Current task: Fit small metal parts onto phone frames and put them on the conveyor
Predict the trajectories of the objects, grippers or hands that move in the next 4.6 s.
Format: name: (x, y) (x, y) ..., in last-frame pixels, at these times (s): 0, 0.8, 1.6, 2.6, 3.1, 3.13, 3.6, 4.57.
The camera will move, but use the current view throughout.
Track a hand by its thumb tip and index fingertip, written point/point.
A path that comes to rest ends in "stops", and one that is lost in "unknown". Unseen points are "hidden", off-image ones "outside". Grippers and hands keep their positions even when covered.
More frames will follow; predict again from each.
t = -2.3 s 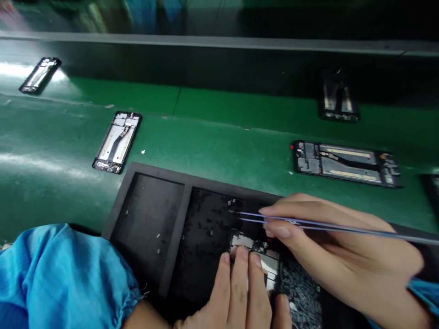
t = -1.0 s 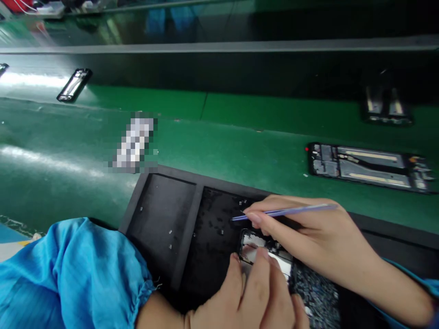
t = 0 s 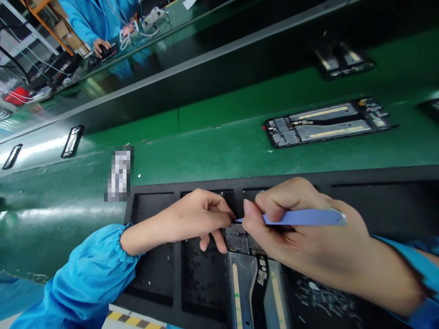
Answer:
blue tweezers: (292, 218) (315, 166) (311, 132) (318, 199) (311, 186) (311, 186) (319, 200) (313, 172)
black phone frame with silver plate: (255, 285) (257, 289) (268, 314) (195, 62) (211, 36) stops
black phone frame with silver plate: (72, 141) (72, 141) (72, 141) (72, 141) (85, 123) (85, 123) (99, 134) (255, 280)
left hand: (234, 226)/(235, 226) (231, 226)/(232, 224) (205, 251)/(189, 218) (204, 99)/(180, 69) (101, 131)/(90, 128) (100, 133)/(89, 130) (113, 152)/(80, 144) (266, 306)/(282, 303)
right hand: (252, 204)/(272, 222) (262, 167)/(292, 176) (281, 121)/(298, 122) (297, 197)/(278, 195) (286, 187)/(272, 187) (285, 187)/(271, 186) (293, 197)/(272, 192) (287, 180)/(270, 178)

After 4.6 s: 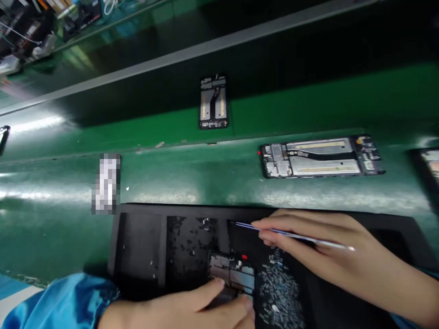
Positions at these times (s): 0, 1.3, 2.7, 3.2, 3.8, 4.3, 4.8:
blue tweezers: (295, 236) (245, 254) (223, 247) (222, 248) (263, 248) (234, 245) (233, 237)
black phone frame with silver plate: (230, 297) (238, 297) (239, 297) (239, 298) (226, 310) (232, 324) (234, 323)
left hand: outside/(249, 326) outside outside outside outside (216, 280)/(215, 265) (213, 278)/(217, 256)
right hand: (270, 234)/(255, 228) (204, 255)/(222, 253) (200, 253)/(200, 255) (202, 253)/(197, 253) (216, 256)/(235, 265) (213, 250)/(241, 267) (210, 253)/(228, 255)

